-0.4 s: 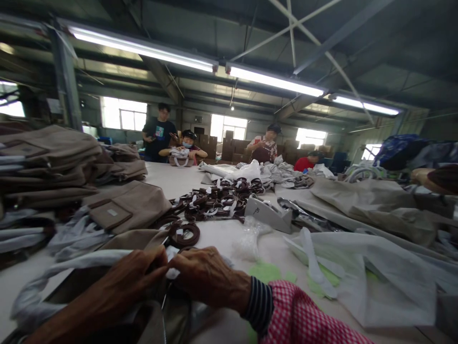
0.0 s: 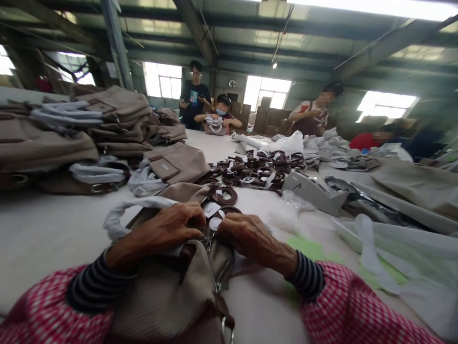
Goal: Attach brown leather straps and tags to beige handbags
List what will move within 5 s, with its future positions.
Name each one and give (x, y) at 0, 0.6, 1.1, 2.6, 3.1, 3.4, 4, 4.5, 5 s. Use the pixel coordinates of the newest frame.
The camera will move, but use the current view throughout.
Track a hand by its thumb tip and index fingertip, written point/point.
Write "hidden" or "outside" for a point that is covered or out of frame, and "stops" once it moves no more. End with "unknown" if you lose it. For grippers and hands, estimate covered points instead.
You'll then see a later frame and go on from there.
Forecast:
beige handbag with wrapped handles: (172, 282) (166, 285) (176, 270) (170, 273) (172, 281) (172, 278) (181, 261) (174, 270) (173, 280)
coiled brown leather strap: (229, 214) (231, 216) (227, 238) (227, 238) (227, 238) (227, 238) hidden hidden (235, 233)
small white paper tag: (215, 224) (215, 224) (216, 219) (210, 219) (208, 223) (209, 225) (207, 235) (206, 237) (215, 229)
left hand: (202, 232)/(204, 228) (204, 235)/(195, 239) (218, 216)/(202, 223) (206, 216)/(206, 213) (209, 221)/(211, 225) (210, 225)/(209, 233) (210, 222)/(204, 233) (207, 223)/(200, 230) (194, 221)/(208, 206)
right hand: (225, 233)/(223, 238) (224, 234)/(220, 240) (215, 241)/(216, 244) (209, 211)/(215, 217) (204, 214)/(212, 217) (200, 221)/(208, 222) (204, 222)/(208, 226) (206, 223)/(206, 226) (224, 215)/(226, 215)

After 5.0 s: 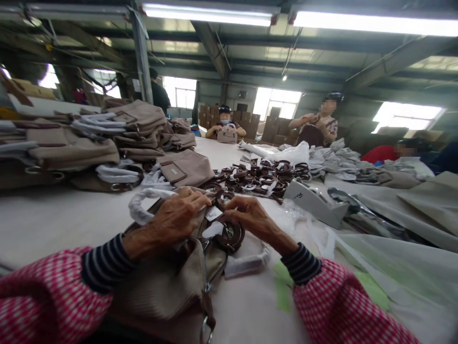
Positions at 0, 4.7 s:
beige handbag with wrapped handles: (172, 272) (176, 246)
left hand: (194, 221)/(208, 209) (138, 249)/(136, 232)
right hand: (221, 217)/(223, 217) (224, 266)/(235, 266)

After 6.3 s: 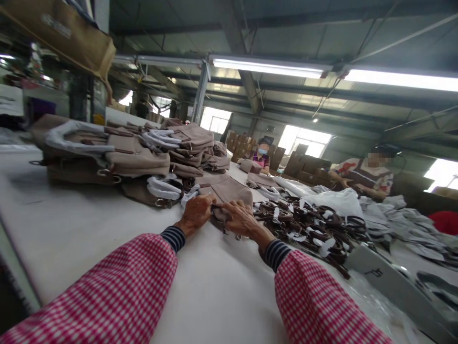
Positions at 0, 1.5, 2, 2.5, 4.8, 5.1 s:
beige handbag with wrapped handles: (225, 196) (238, 299) (220, 296) outside (234, 323) (236, 304)
left hand: (207, 205)/(214, 203) (292, 207)/(284, 223) unknown
right hand: (228, 223)/(220, 210) outside/(264, 338) (279, 330)/(265, 323) outside outside/(280, 309) outside/(289, 337)

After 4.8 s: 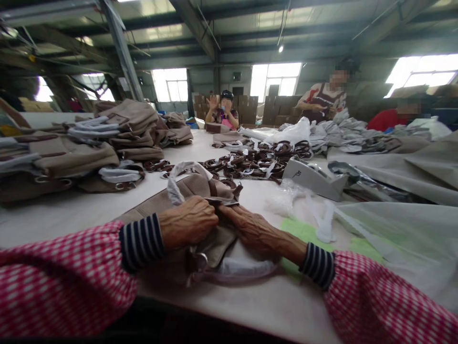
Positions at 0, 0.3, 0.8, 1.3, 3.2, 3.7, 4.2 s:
beige handbag with wrapped handles: (186, 229) (188, 221) (187, 225) (186, 253) (210, 222) (198, 244) (184, 252)
left hand: (213, 226)/(209, 228) (204, 209)/(206, 208) (199, 208)/(211, 197) (213, 212)/(210, 213) unknown
right hand: (234, 226)/(218, 214) (238, 225)/(223, 224) (234, 212)/(229, 208) (233, 209)/(229, 199) (220, 211)/(222, 207) (228, 214)/(224, 212) (223, 221)/(229, 225)

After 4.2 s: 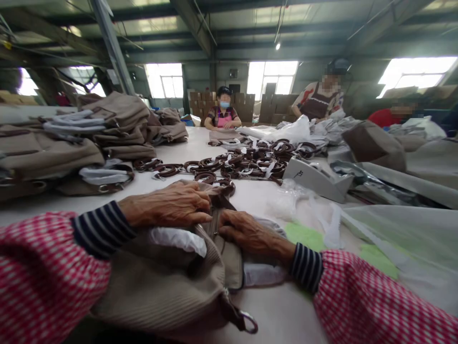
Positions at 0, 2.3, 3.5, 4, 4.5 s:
beige handbag with wrapped handles: (175, 268) hidden (190, 259) stops
small green tag: hidden (320, 245) (231, 223) hidden hidden
right hand: (220, 228)/(228, 233) (321, 248)/(319, 247) (229, 216)/(237, 223) (217, 216)/(217, 219) (215, 218)/(214, 219)

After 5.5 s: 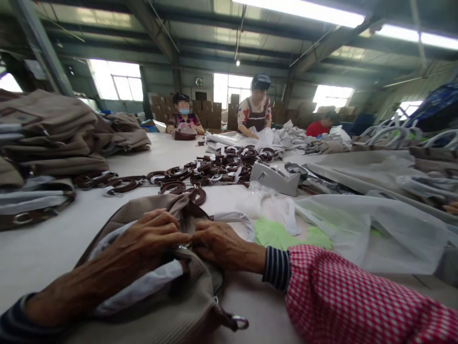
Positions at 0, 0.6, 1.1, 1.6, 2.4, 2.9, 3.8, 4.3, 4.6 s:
beige handbag with wrapped handles: (150, 277) (141, 284) (149, 264) (153, 263) (153, 262) (146, 262) (143, 264) (142, 272) (142, 271)
coiled brown leather strap: (195, 196) (195, 196) (195, 196) (195, 196) (208, 199) (215, 200) stops
left hand: (174, 241)/(185, 245) (166, 251)/(167, 257) (176, 224)/(194, 211) (179, 217)/(180, 221) (180, 224)/(178, 230) (181, 222)/(177, 230) stops
right hand: (193, 252)/(199, 252) (187, 251)/(187, 244) (187, 245)/(186, 241) (185, 223)/(178, 219) (221, 201)/(215, 203) (252, 186)/(245, 189) (271, 251)/(273, 256) (260, 247)/(264, 248) (238, 223)/(246, 228)

